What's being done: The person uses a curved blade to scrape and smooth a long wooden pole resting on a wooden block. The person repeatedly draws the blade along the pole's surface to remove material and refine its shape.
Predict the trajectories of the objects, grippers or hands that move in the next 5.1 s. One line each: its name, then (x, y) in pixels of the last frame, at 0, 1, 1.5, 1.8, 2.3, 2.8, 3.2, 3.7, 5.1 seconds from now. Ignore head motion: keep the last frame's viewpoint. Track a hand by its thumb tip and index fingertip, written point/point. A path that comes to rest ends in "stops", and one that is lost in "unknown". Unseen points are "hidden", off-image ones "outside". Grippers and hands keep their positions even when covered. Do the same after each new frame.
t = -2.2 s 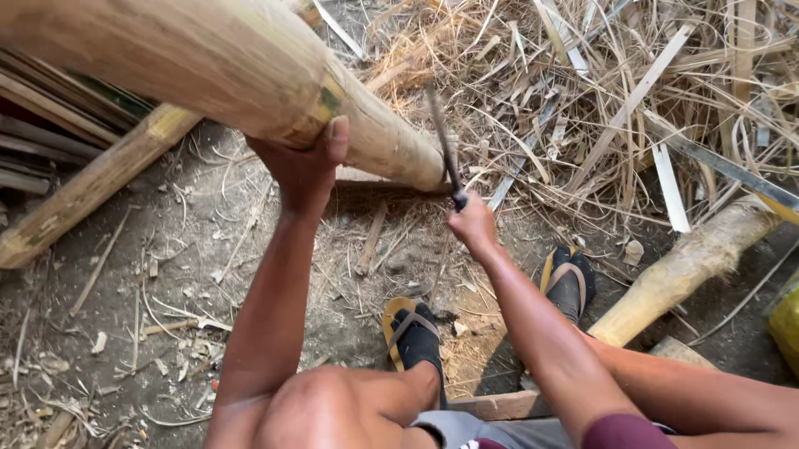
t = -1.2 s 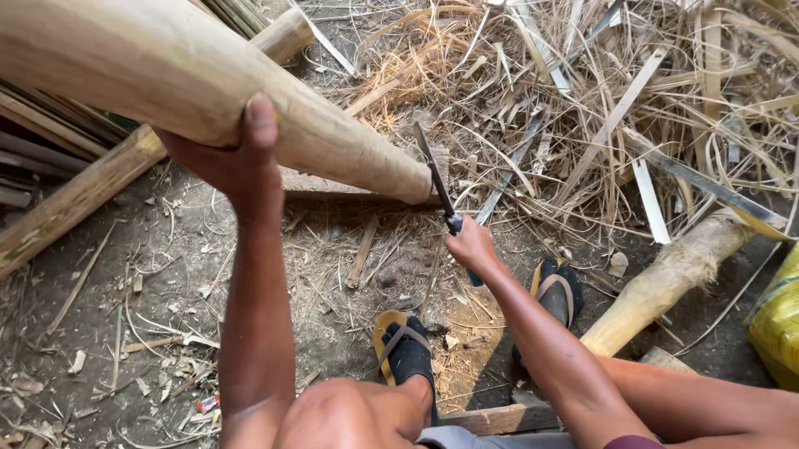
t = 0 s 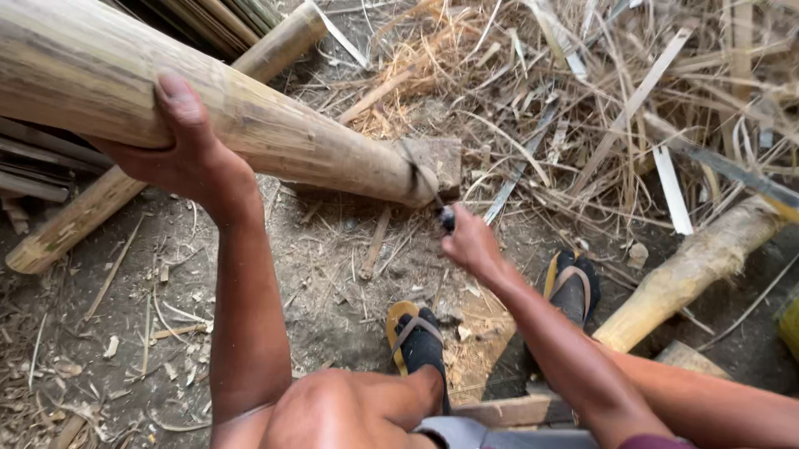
thick peeled bamboo pole: (218, 110) (259, 100) (260, 98) (262, 96) (239, 94) (229, 123) (228, 96) (224, 100) (223, 113)
machete blade with black handle: (429, 187) (415, 159) (423, 169) (454, 174) (448, 178) (444, 177) (453, 162) (450, 166) (433, 166)
left hand: (189, 96)/(85, 101) (203, 60)/(88, 86) (206, 65)/(93, 91) (208, 48)/(77, 81) (188, 92)/(122, 49) (173, 113)/(132, 102) (169, 88)/(143, 85) (170, 83)/(125, 86) (127, 113)/(92, 116)
right hand: (455, 236)/(456, 222) (448, 229)/(451, 218) (446, 237)/(453, 225) (447, 230)/(453, 221) (465, 221)/(468, 208) (464, 229)/(464, 213) (458, 224)/(458, 213) (452, 227)/(453, 213) (440, 221)/(442, 211)

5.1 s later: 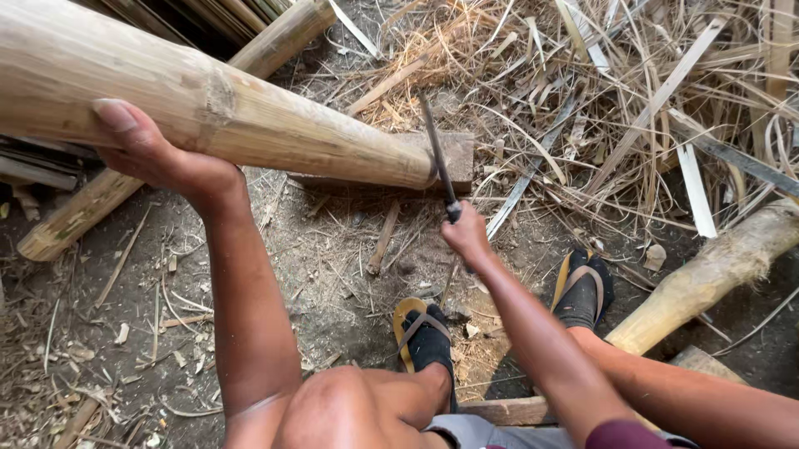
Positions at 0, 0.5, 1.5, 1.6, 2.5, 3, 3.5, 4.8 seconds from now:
thick peeled bamboo pole: (222, 110) (234, 97) (223, 82) (225, 92) (213, 112) (200, 131) (215, 122) (201, 128)
left hand: (119, 113)/(85, 113) (130, 97)/(96, 99) (138, 75)/(97, 73) (145, 73)/(94, 79) (118, 120)/(81, 89) (130, 123)/(80, 131) (155, 107)/(94, 117) (139, 101)/(69, 127)
right hand: (446, 219)/(449, 209) (453, 224)/(455, 215) (456, 218)/(458, 211) (447, 221)/(451, 216) (464, 227)/(468, 216) (452, 234)/(452, 223) (462, 236)/(464, 219) (436, 223)/(442, 215)

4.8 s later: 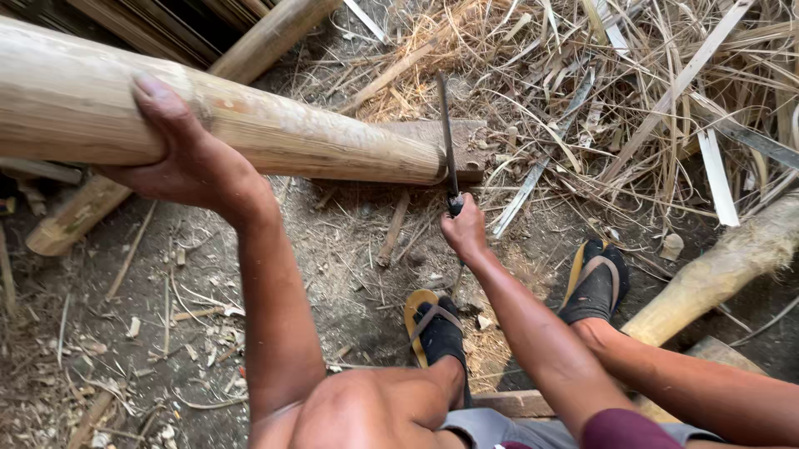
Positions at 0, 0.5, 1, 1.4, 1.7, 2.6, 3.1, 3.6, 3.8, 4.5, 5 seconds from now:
thick peeled bamboo pole: (212, 122) (225, 127) (232, 117) (228, 119) (223, 119) (234, 107) (236, 100) (256, 98) (260, 102) (262, 113) (261, 132)
machete blade with black handle: (448, 150) (451, 165) (437, 170) (443, 158) (450, 186) (438, 186) (413, 171) (455, 158) (432, 151) (460, 166) (450, 159)
left hand: (149, 95)/(77, 123) (181, 106)/(99, 125) (152, 136)/(105, 115) (144, 131)/(102, 128) (131, 127)/(98, 121) (159, 94)/(99, 100) (181, 89)/(86, 112) (197, 71)/(88, 98) (193, 97)/(133, 88) (179, 126)/(139, 104) (159, 161)/(138, 74)
right hand: (449, 215)/(455, 207) (461, 223)/(467, 214) (458, 226)/(457, 217) (464, 224)/(465, 213) (456, 219)/(458, 209) (451, 224)/(453, 210) (436, 222)/(441, 210) (457, 220)/(459, 214) (451, 230)/(454, 221) (471, 226)/(473, 218) (466, 224)/(468, 214)

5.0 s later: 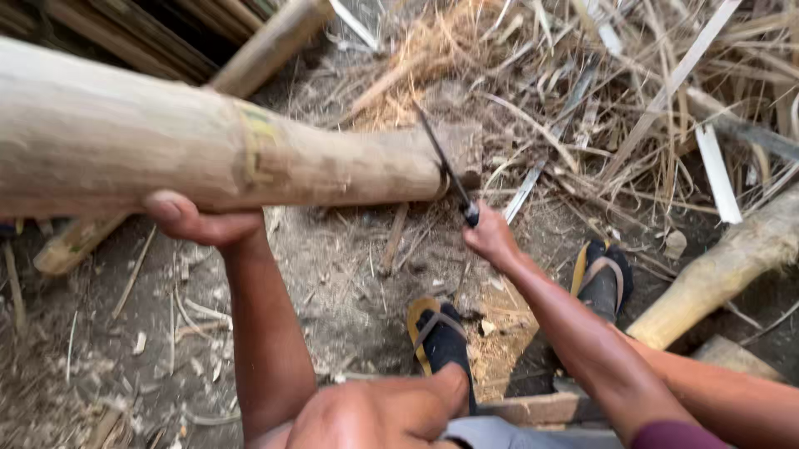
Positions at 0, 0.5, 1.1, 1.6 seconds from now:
thick peeled bamboo pole: (250, 152) (243, 163) (226, 155) (154, 214)
machete blade with black handle: (446, 166) (445, 175) (454, 178) (515, 159)
left hand: (148, 187)/(127, 101) (132, 213)/(128, 101) (117, 205)/(112, 99) (21, 243)/(31, 235)
right hand: (465, 230)/(467, 220) (471, 233)/(473, 221) (476, 247)/(479, 234) (438, 166)/(453, 132)

